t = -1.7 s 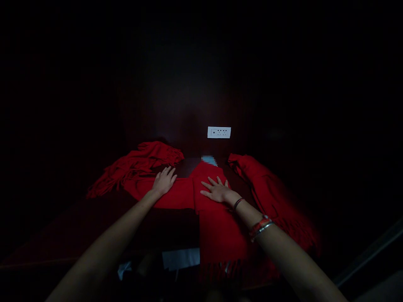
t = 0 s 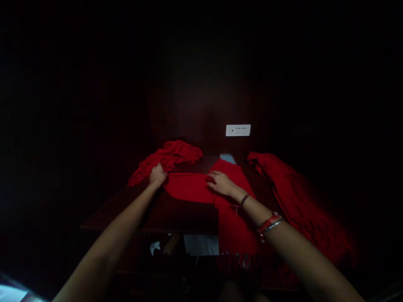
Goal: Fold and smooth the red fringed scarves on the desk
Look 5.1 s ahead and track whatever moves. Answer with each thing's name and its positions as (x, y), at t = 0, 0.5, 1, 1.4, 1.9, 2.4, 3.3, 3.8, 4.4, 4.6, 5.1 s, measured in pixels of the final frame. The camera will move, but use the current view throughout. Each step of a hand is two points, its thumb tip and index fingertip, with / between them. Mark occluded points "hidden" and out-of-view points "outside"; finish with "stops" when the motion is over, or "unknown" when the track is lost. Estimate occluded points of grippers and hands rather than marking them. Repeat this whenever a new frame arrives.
red fringed scarf: (222, 201) (239, 206) (231, 200) (232, 200) (232, 201) stops
left hand: (168, 168)/(165, 161) (225, 170)/(230, 153) (205, 163)/(210, 160) (210, 163)/(210, 158) (217, 169)/(217, 154) (220, 168)/(217, 153) (217, 168)/(221, 167) (225, 170)/(226, 163) (221, 165)/(220, 162) (224, 169)/(224, 163) (226, 166)/(225, 162)
right hand: (208, 183)/(207, 176) (237, 162)/(233, 158) (234, 168)/(232, 164) (225, 171)/(226, 159) (231, 172)/(227, 165) (225, 173)/(220, 166) (224, 173)/(222, 162) (230, 167)/(229, 161) (229, 166)/(225, 164) (228, 170)/(226, 161) (231, 167)/(228, 164)

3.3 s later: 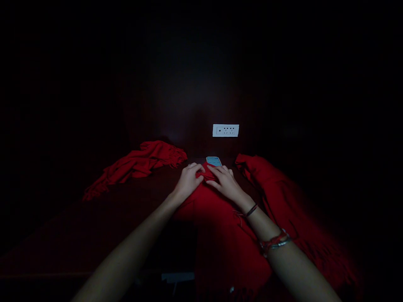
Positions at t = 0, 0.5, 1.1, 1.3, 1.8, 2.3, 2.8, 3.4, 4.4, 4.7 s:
red fringed scarf: (219, 220) (219, 221) (218, 220) (219, 221) (219, 221) (220, 220) (220, 222) (212, 221) (201, 204) (202, 205)
left hand: (200, 176)/(205, 174) (209, 179)/(211, 170) (205, 173)/(203, 168) (208, 178)/(207, 169) (210, 174)/(209, 168) (206, 177)/(206, 171) (202, 175)/(205, 166) (177, 173)/(182, 167) (171, 170)/(165, 169) (173, 167)/(169, 165)
right hand: (208, 182)/(207, 168) (215, 174)/(214, 168) (214, 173)/(210, 170) (212, 178)/(211, 167) (216, 175)/(213, 172) (214, 178)/(213, 169) (213, 176)/(213, 161) (199, 213)/(199, 196) (188, 179)/(183, 178) (188, 175)/(185, 177)

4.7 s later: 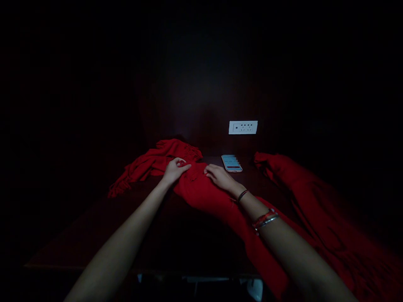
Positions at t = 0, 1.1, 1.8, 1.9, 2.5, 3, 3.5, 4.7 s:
red fringed scarf: (224, 206) (241, 205) (245, 210) (245, 210) (240, 212) (239, 211) stops
left hand: (192, 165)/(187, 163) (210, 178)/(200, 158) (231, 192)/(219, 166) (228, 192)/(219, 165) (213, 181)/(210, 163) (217, 184)/(214, 164) (215, 182)/(210, 165) (204, 175)/(206, 173)
right hand: (207, 174)/(204, 176) (235, 185)/(230, 176) (230, 177)/(228, 177) (228, 175)/(227, 175) (233, 191)/(224, 184) (228, 175)/(225, 176) (228, 190)/(222, 185) (248, 196)/(250, 200)

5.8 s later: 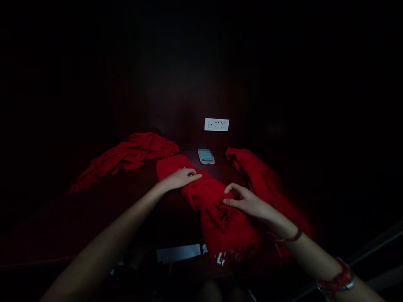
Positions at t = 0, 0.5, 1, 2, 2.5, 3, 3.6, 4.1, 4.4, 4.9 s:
red fringed scarf: (210, 198) (208, 211) (206, 197) (205, 192) (206, 198) (196, 198) (202, 198) (200, 201) (204, 208) (209, 198)
left hand: (199, 176)/(196, 179) (185, 182)/(189, 176) (184, 176)/(186, 169) (195, 169)/(194, 171) (179, 168)/(179, 169) (174, 181)/(170, 184) (174, 180)/(179, 169) (182, 173)/(184, 169) (198, 204)/(206, 193) (198, 176)/(205, 175)
right hand: (228, 201)/(227, 195) (236, 208)/(231, 196) (236, 178)/(234, 172) (223, 199)/(215, 195) (235, 206)/(225, 202) (203, 209)/(198, 209) (220, 202)/(218, 192) (216, 207)/(211, 202) (212, 206)/(210, 206) (210, 178)/(210, 178)

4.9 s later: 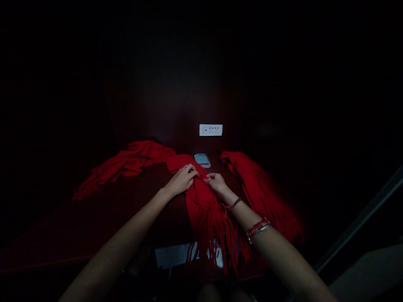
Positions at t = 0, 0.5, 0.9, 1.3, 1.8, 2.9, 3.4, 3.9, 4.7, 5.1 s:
left hand: (193, 179)/(200, 177) (199, 179)/(199, 180) (189, 187)/(187, 191) (190, 186)/(186, 190) (184, 190)/(182, 186) (181, 184)/(184, 179) (190, 190)/(183, 182) (189, 200)/(183, 179) (200, 222)/(200, 217) (196, 218)/(200, 222)
right hand: (205, 181)/(205, 180) (210, 177)/(210, 174) (209, 177)/(209, 178) (203, 190)/(205, 183) (210, 177)/(212, 173) (210, 178)/(211, 173) (211, 181)/(212, 175) (221, 194)/(218, 180) (232, 206)/(230, 194) (242, 202)/(235, 190)

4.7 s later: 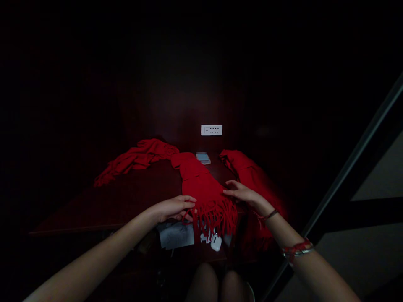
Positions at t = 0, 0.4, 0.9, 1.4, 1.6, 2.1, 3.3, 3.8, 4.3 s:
left hand: (197, 204)/(198, 202) (194, 200)/(197, 204) (188, 178)/(184, 176) (181, 165)/(180, 168) (183, 162)/(184, 163) (183, 163)/(183, 162) (178, 166)/(180, 164) (176, 168)/(179, 165) (178, 165)/(178, 168)
right hand: (225, 194)/(225, 185) (232, 190)/(228, 181) (211, 175)/(210, 170) (203, 170)/(197, 170) (197, 160)/(192, 160) (191, 162)/(188, 158) (184, 183)/(181, 175) (185, 187)/(180, 183) (187, 183)/(181, 177)

